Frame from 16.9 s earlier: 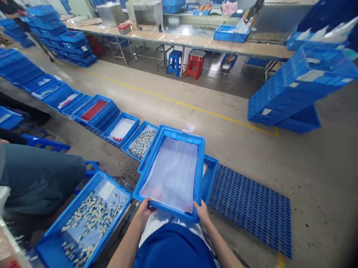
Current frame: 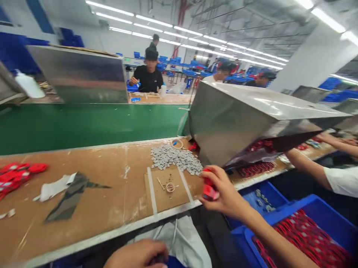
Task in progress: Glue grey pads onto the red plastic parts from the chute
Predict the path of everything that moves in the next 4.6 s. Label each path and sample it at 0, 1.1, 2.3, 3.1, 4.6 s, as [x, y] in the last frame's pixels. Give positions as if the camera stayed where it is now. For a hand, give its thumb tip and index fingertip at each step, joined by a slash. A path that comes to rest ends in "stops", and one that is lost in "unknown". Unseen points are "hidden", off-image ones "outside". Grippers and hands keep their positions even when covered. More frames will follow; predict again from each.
red plastic toy car body: [210, 186] hidden [165, 202] stops
red plastic toy car body: [210, 194] [131, 170] stops
red plastic toy car body: [208, 177] [141, 158] [147, 154] stops
left hand: outside/[164, 264] [143, 218]/[147, 217] [170, 204]/[166, 200] stops
right hand: [199, 196]/[196, 179] [141, 167]/[135, 161] [176, 186]/[174, 185] [179, 180]/[181, 184] [181, 187]/[182, 188]

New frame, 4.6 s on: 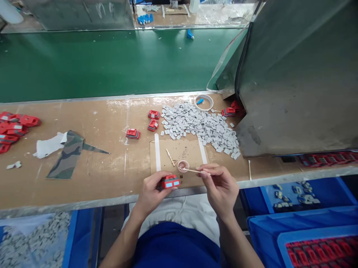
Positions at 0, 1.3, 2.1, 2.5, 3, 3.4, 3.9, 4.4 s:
red plastic toy car body: [171, 182] [170, 186] [172, 193] [171, 193] [172, 195] [172, 193] [174, 190] [170, 189]
left hand: [177, 187]/[172, 178] [176, 191]/[174, 181] [177, 196]/[175, 183] [178, 195]/[177, 187] [175, 195]/[176, 191] [175, 195]/[177, 187] [174, 195]/[179, 183] [170, 198]/[171, 184]
right hand: [199, 172]/[200, 176] [201, 167]/[200, 169] [177, 185]/[178, 192] [178, 186]/[181, 196] [178, 191]/[181, 203] [177, 190]/[176, 194] [178, 190]/[183, 197] [174, 195]/[175, 185]

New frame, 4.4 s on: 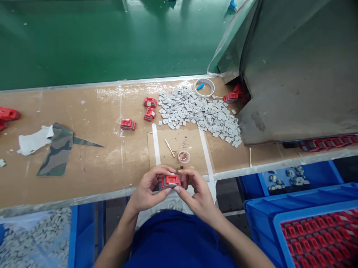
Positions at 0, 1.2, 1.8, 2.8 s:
left hand: [171, 189]/[172, 176] [170, 185]/[168, 186] [172, 186]/[171, 184] [171, 188]/[173, 190]
right hand: [175, 186]/[176, 176] [175, 187]/[169, 173] [174, 186]/[173, 172] [176, 189]/[175, 179]

